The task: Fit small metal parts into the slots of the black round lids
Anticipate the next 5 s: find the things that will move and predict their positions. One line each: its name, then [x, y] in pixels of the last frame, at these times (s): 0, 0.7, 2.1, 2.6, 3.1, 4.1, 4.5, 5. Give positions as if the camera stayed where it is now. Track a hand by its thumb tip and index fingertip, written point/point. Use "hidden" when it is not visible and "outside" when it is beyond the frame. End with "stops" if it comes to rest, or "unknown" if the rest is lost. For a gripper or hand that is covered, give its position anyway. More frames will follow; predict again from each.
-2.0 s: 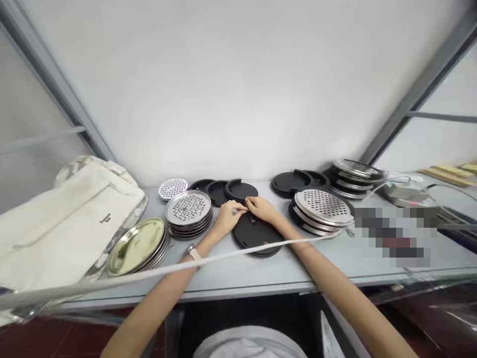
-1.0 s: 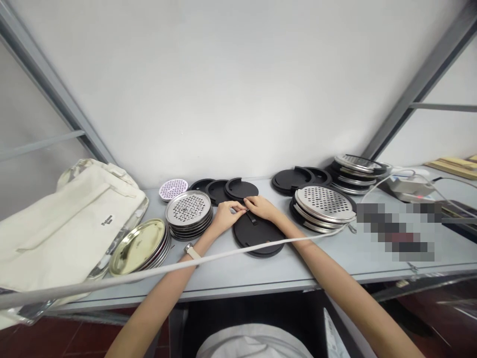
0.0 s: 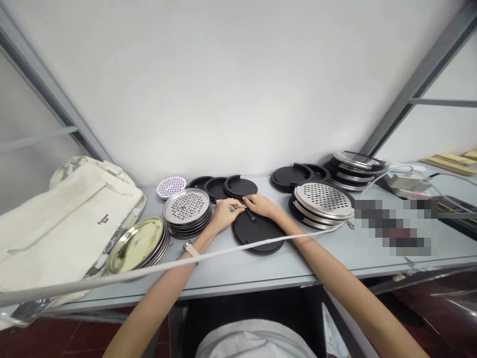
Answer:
right hand: [243, 198]/[245, 206] [241, 197]/[244, 207] [242, 199]/[257, 202] [244, 199]/[257, 203] stops

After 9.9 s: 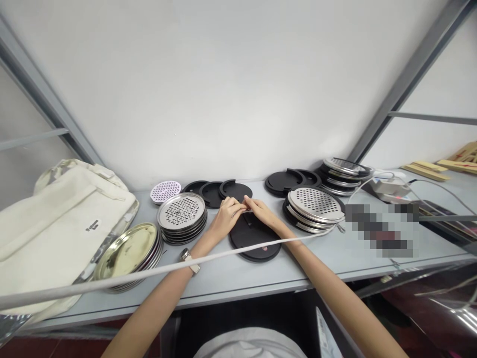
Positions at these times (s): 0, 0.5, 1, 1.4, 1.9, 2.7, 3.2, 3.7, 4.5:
right hand: [245, 196]/[245, 211] [243, 200]/[249, 211] [245, 202]/[255, 210] [244, 202]/[250, 209] [244, 206]/[247, 213] stops

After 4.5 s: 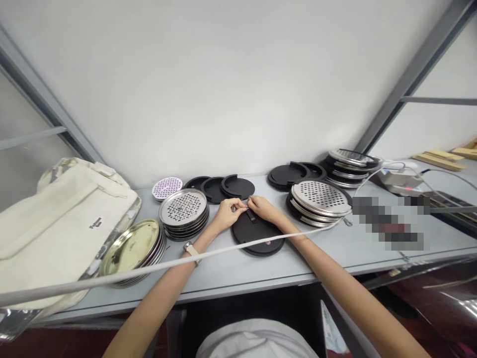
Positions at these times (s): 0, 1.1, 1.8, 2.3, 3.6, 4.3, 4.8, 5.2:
black round lid with slot: [258, 231] [258, 231] [258, 231] [258, 231] [258, 231] [258, 232] [244, 238] [244, 235]
small metal clip: [247, 205] [246, 204] [246, 204] [246, 204] [245, 200] [253, 198] [258, 211] [256, 209]
left hand: [246, 208]/[246, 211] [246, 208]/[247, 211] [246, 208]/[247, 210] [247, 208]/[248, 210] [243, 198]/[241, 198] [267, 244]/[251, 229] [255, 221]/[250, 222] [255, 220]/[251, 220]
right hand: [248, 201]/[249, 208] [245, 198]/[247, 208] [247, 199]/[247, 207] [247, 199]/[247, 207] [245, 201]/[246, 206] [252, 200]/[256, 207] [258, 209]/[262, 217] [256, 210]/[258, 215]

